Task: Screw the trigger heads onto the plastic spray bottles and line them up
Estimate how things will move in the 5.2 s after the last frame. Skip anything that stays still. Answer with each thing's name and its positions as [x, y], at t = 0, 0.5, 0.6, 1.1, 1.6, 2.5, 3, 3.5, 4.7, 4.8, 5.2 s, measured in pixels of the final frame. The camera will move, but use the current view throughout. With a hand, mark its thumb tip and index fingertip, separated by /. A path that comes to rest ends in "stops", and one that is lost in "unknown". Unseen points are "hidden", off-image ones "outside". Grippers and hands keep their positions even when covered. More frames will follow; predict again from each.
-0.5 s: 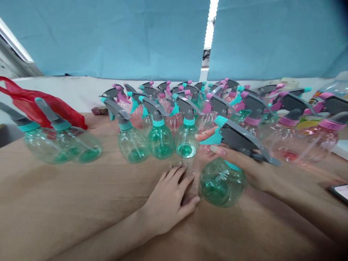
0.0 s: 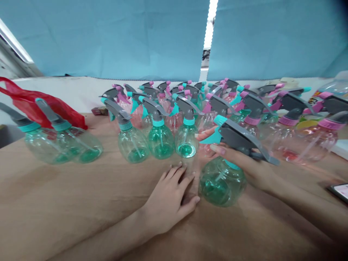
green spray bottle with grey trigger: [224, 171] [224, 171] [224, 171] [225, 171] [225, 176] [199, 189] [99, 207] [93, 159] [103, 139] stops
green spray bottle with grey trigger: [130, 137] [130, 137] [130, 137] [130, 137] [130, 137] [130, 137] [130, 137] [127, 144] [134, 159] [136, 167] [172, 181]
left hand: [199, 200]/[195, 175] [199, 200]/[195, 175] [199, 200]/[196, 175] [197, 199]/[195, 175] [196, 197]/[195, 175] [186, 210]/[185, 181] [119, 227]/[97, 186] [96, 173]/[81, 153] [122, 191]/[109, 158] [134, 200]/[118, 163] [178, 227]/[160, 175]
right hand: [210, 148]/[203, 139] [211, 147]/[203, 138] [210, 147]/[203, 137] [210, 150]/[202, 152] [211, 150]/[208, 149] [182, 167]/[177, 153] [27, 233]/[60, 192] [93, 116]/[107, 106] [93, 136]/[112, 134] [84, 149]/[110, 141] [168, 216]/[157, 162]

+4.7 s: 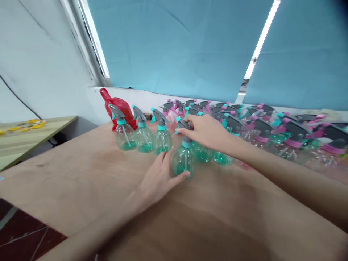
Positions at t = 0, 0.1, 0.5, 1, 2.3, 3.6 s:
green spray bottle with grey trigger: [184, 154] [187, 160] [219, 177] [256, 183] [270, 181] [266, 182]
left hand: [187, 172]/[176, 148] [196, 181]/[183, 152] [235, 206]/[216, 166] [282, 223]/[250, 170] [249, 210]/[238, 182] [236, 192]/[232, 173]
right hand: [179, 130]/[185, 131] [182, 136]/[189, 135] [243, 186]/[227, 153] [260, 162]/[254, 148] [274, 164]/[268, 162] [263, 160]/[260, 164]

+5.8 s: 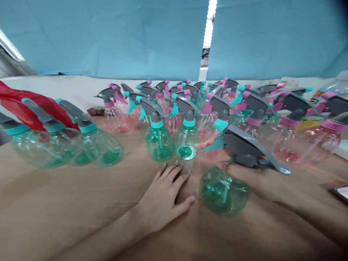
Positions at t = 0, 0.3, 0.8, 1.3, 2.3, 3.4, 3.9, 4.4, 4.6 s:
right hand: [221, 163]/[235, 168] [213, 161]/[210, 161] [213, 160]/[219, 161] [215, 163]/[221, 159] [216, 163]/[208, 159] [215, 160]/[199, 143] [216, 161]/[199, 135] stops

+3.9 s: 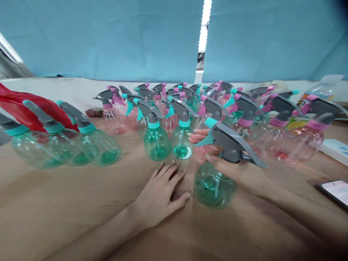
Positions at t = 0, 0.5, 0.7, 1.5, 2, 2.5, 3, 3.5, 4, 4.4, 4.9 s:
right hand: [208, 159]/[192, 135] [209, 159]/[194, 136] [208, 158]/[194, 136] [211, 160]/[193, 144] [213, 162]/[219, 169] [206, 159]/[193, 144] [207, 156]/[198, 143] [207, 156]/[200, 147] [209, 156]/[201, 148] [211, 157]/[205, 150] [213, 161]/[206, 152]

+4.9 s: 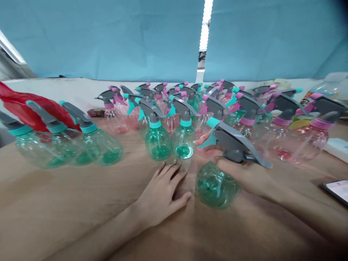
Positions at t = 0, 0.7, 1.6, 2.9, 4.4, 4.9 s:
green spray bottle with grey trigger: [219, 174] [221, 174] [218, 175] [126, 151] [129, 139] [129, 139]
green spray bottle with grey trigger: [158, 136] [158, 136] [158, 136] [152, 140] [163, 185] [223, 205]
left hand: [189, 195]/[188, 173] [189, 195]/[187, 173] [190, 200]/[190, 174] [132, 163]/[119, 146] [172, 216]/[157, 168] [242, 257]/[207, 183]
right hand: [215, 161]/[208, 152] [218, 161]/[221, 158] [210, 156]/[202, 143] [143, 116]/[152, 107] [141, 168]/[161, 160] [204, 195]/[207, 173]

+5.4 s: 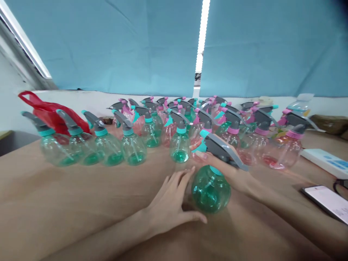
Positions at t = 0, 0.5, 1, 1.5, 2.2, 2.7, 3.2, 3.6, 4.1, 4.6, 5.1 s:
left hand: [211, 226]/[198, 169] [198, 207]/[193, 177] [193, 201]/[191, 177] stops
right hand: [199, 156]/[199, 152] [202, 151]/[199, 156] [202, 154]/[197, 146] [201, 156]/[199, 158] [202, 159]/[193, 145] [206, 161]/[206, 170] [207, 160]/[202, 167] [204, 159]/[194, 152] [202, 158]/[201, 155] [200, 161]/[200, 164] [206, 161]/[204, 163]

